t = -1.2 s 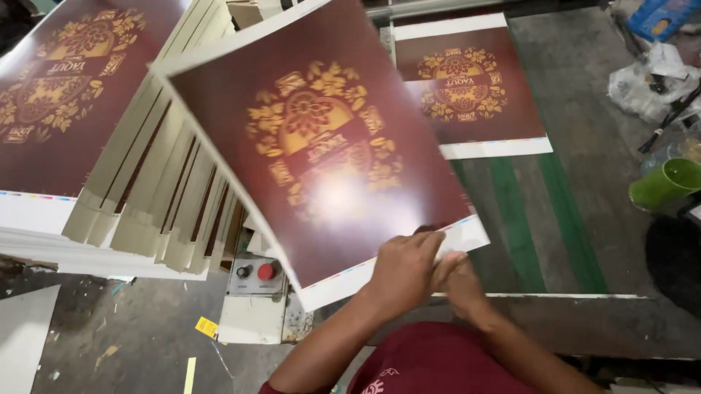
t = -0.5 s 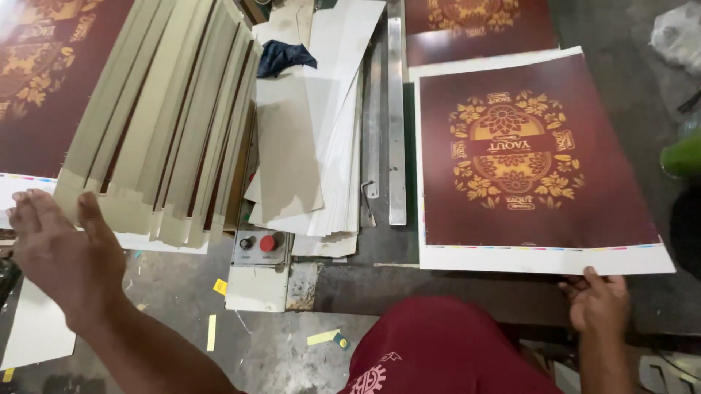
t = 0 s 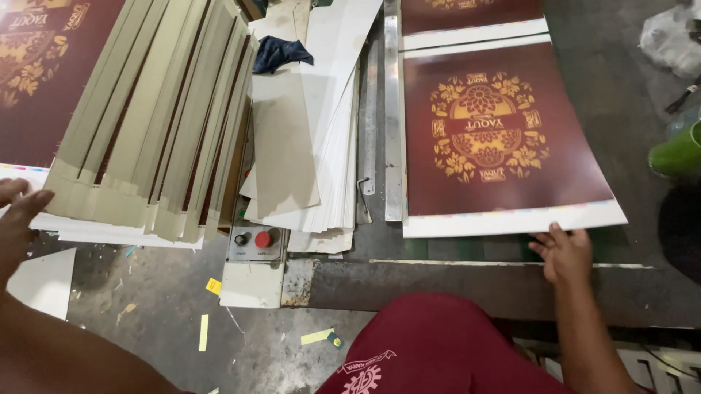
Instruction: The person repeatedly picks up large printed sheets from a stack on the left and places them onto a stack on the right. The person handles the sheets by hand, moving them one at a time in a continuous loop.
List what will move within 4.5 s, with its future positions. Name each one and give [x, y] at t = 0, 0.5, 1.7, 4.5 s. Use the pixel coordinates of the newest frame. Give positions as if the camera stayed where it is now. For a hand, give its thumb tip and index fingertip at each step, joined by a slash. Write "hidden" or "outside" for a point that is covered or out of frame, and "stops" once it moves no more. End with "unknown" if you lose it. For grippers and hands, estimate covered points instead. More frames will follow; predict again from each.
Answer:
maroon sheet with gold print: [491, 134] [477, 87] [477, 87] hidden
maroon sheet with gold print: [27, 44] outside [481, 155] hidden
maroon sheet with gold print: hidden hidden [9, 64] [464, 141]
left hand: [43, 192]/[32, 190] outside [82, 159]/[68, 158] unknown
right hand: [552, 222]/[555, 214] [522, 218]/[522, 206] [554, 256]/[556, 248] [534, 176]/[534, 161]

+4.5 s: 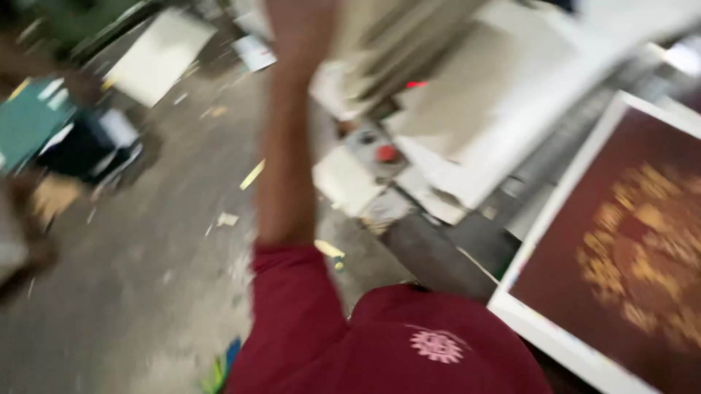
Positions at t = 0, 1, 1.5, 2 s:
maroon sheet with gold print: [641, 252] outside hidden hidden
maroon sheet with gold print: hidden outside [444, 180] [579, 235]
right hand: [678, 348]/[695, 335] [658, 339]/[666, 331] unknown

